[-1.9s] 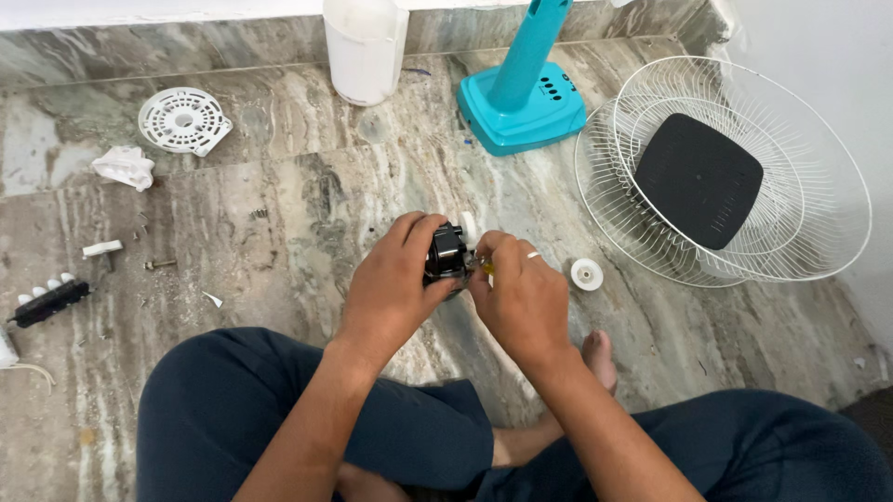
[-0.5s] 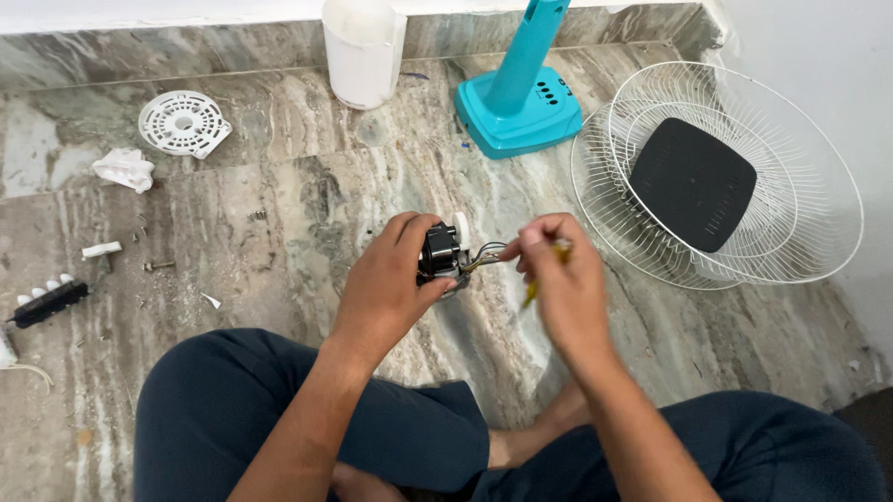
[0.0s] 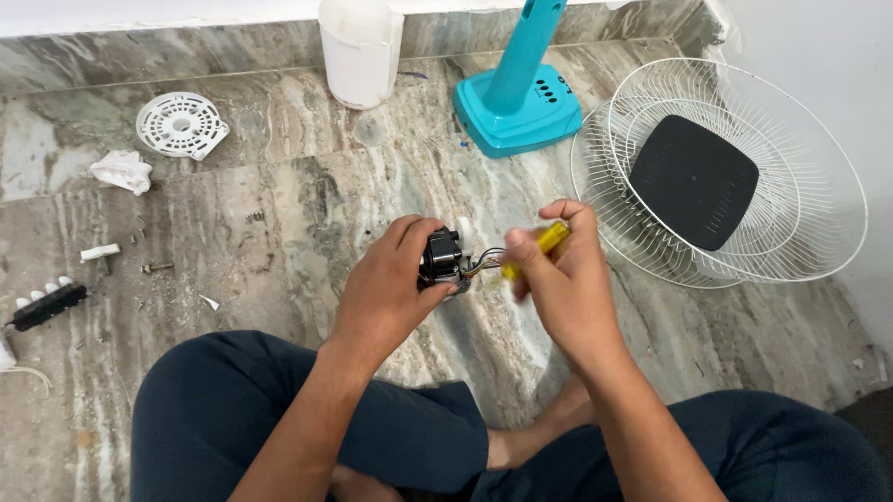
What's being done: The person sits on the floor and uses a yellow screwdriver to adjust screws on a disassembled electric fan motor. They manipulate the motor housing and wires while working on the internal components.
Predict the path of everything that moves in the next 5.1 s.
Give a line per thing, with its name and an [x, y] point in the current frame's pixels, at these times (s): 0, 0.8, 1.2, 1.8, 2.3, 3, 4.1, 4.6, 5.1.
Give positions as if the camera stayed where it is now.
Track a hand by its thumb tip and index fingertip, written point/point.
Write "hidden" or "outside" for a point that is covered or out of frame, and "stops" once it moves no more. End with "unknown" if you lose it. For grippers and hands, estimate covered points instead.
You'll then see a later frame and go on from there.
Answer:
yellow screwdriver: [530, 252] [497, 244] [492, 243] [484, 246] [479, 249] [477, 251] [486, 256] [478, 246] [486, 243]
right hand: [515, 236]/[541, 218] [491, 256]/[507, 199] [482, 258]/[502, 202] [476, 260]/[491, 207] [476, 256]/[483, 214] [479, 247]/[479, 211] [487, 244]/[505, 231] [482, 242]/[472, 202] [464, 249]/[492, 220]

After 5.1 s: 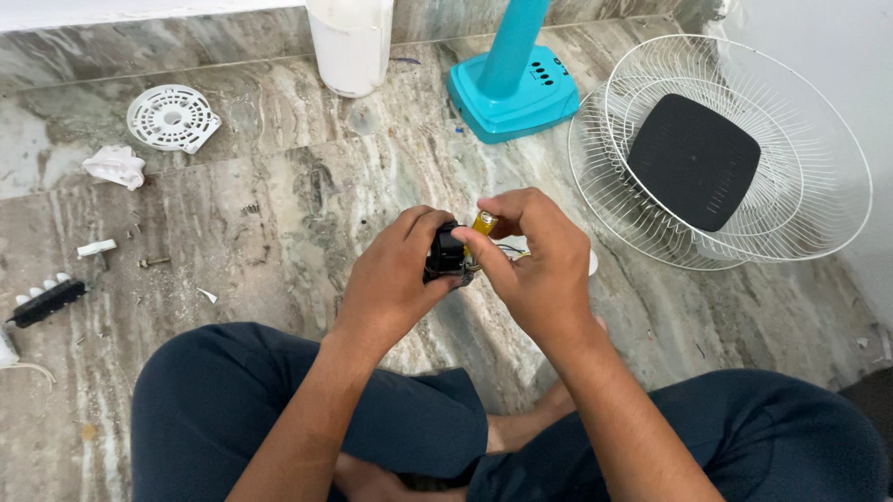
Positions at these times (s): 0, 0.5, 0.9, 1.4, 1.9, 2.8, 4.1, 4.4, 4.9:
right hand: [458, 235]/[486, 205] [473, 237]/[458, 196] [460, 235]/[468, 186] [459, 240]/[465, 195] [472, 231]/[474, 200] [455, 237]/[471, 191] [468, 238]/[467, 204] [448, 246]/[452, 186] [456, 238]/[471, 170]

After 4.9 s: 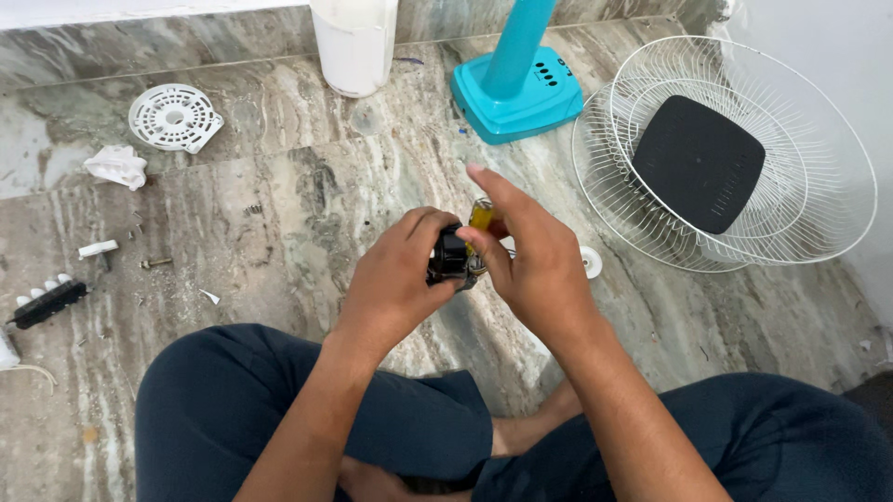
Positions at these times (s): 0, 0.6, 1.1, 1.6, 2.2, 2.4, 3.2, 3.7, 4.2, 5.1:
right hand: [460, 238]/[476, 169] [466, 243]/[469, 208] [463, 236]/[474, 195] [469, 244]/[457, 199] [470, 248]/[448, 193] [463, 246]/[468, 209] [464, 240]/[464, 206] [461, 249]/[455, 206] [480, 254]/[452, 197] [466, 234]/[470, 179]

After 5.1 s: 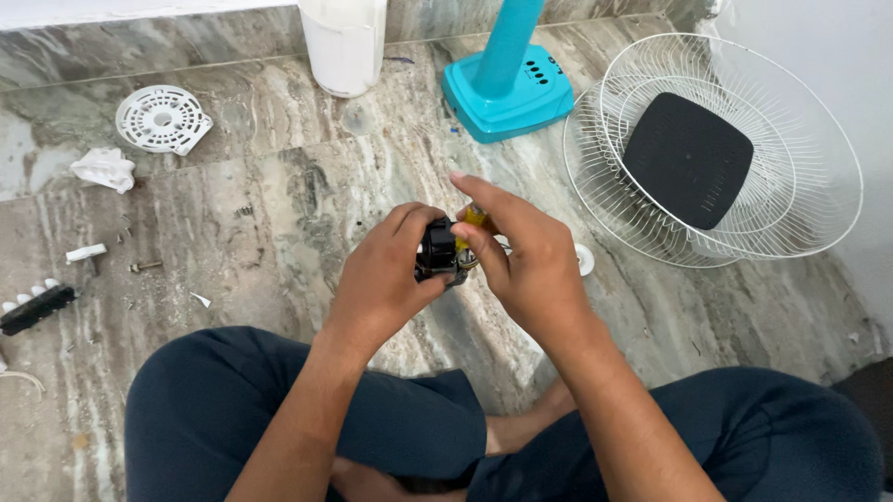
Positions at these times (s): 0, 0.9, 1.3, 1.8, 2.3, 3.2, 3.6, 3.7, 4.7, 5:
fan motor with black gearbox: [440, 252] [444, 261] [440, 256] [437, 256] [414, 240] [428, 246] [440, 251] [441, 253] [446, 258] [445, 259]
yellow screwdriver: [469, 224] [474, 228] [471, 240] [470, 233] [494, 289] [504, 234] [496, 234] [493, 236] [482, 235] [478, 238]
left hand: [449, 280]/[436, 218] [453, 289]/[447, 229] [447, 285]/[436, 221] [447, 282]/[433, 221] [422, 263]/[403, 202] [423, 266]/[423, 207] [433, 273]/[436, 212] [434, 274]/[437, 213] [440, 276]/[445, 219] [439, 275]/[442, 218]
right hand: [458, 234]/[460, 181] [454, 240]/[455, 196] [472, 243]/[462, 210] [447, 250]/[471, 213] [487, 274]/[463, 244] [479, 250]/[497, 198] [474, 246]/[496, 213] [472, 249]/[489, 220] [475, 240]/[467, 189] [458, 244]/[470, 226]

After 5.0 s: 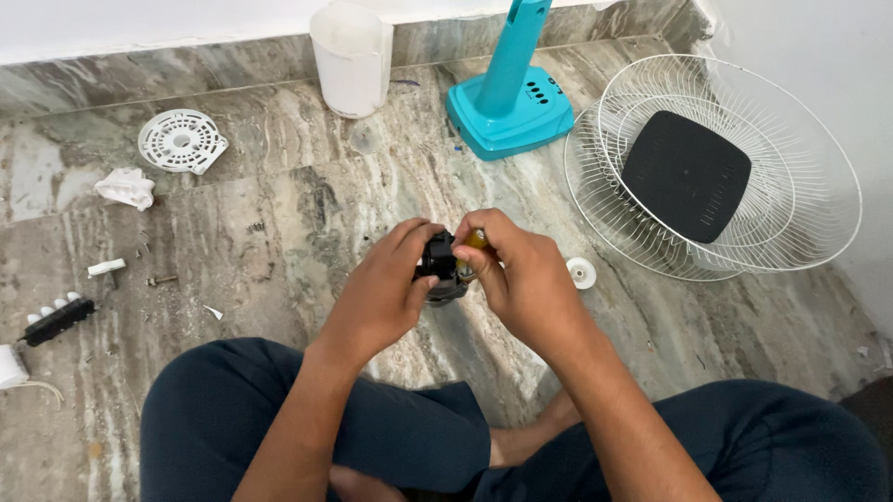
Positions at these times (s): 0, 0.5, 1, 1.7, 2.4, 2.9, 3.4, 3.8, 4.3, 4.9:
fan motor with black gearbox: [442, 268] [444, 270] [442, 266] [448, 270] [445, 268] [451, 272] [436, 281] [445, 273] [432, 262] [425, 255]
yellow screwdriver: [473, 247] [474, 237] [472, 239] [483, 235] [552, 234] [503, 296] [483, 297] [488, 286] [495, 262] [463, 220]
left hand: [437, 284]/[440, 228] [438, 287]/[441, 231] [438, 284]/[442, 229] [442, 286]/[447, 229] [433, 282]/[432, 228] [448, 297]/[429, 242] [431, 277]/[405, 242] [426, 262]/[415, 238] [417, 258]/[394, 236] [266, 202]/[266, 190]
right hand: [454, 253]/[465, 236] [453, 248]/[463, 205] [466, 254]/[467, 226] [455, 249]/[483, 220] [534, 248]/[531, 230] [467, 314]/[473, 259] [447, 317]/[467, 251] [459, 295]/[472, 249] [466, 268]/[475, 231] [426, 212]/[427, 203]

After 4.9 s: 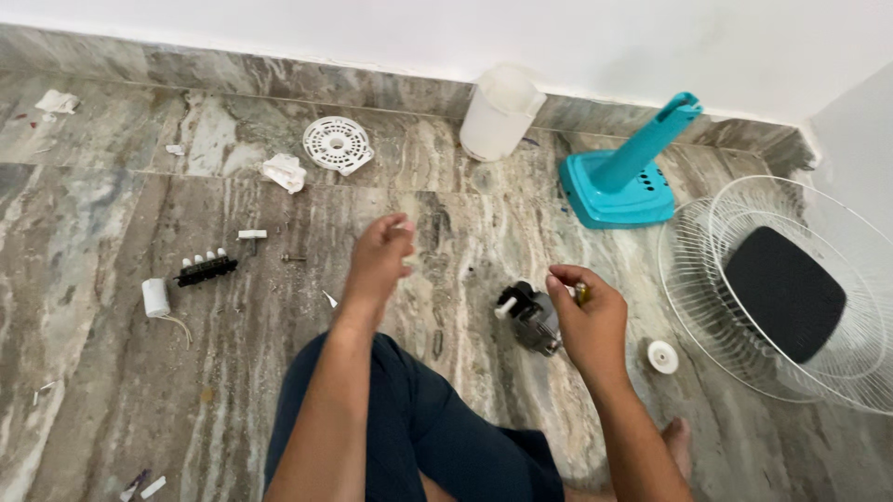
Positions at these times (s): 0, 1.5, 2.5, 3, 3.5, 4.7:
fan motor with black gearbox: [530, 317] [530, 317] [549, 331] [567, 333] [594, 335] [609, 327]
yellow screwdriver: [580, 293] [391, 203] [653, 367] [599, 364] [599, 360] [634, 340]
left hand: [412, 229]/[407, 217] [363, 208]/[362, 200] [507, 322]/[532, 289] [517, 336]/[533, 302] [553, 341]/[552, 301] [566, 347]/[565, 300]
right hand: [549, 276]/[550, 268] [381, 209]/[384, 198] [618, 364]/[625, 363] [579, 359]/[587, 355] [580, 355]/[588, 350] [611, 330]/[614, 331]

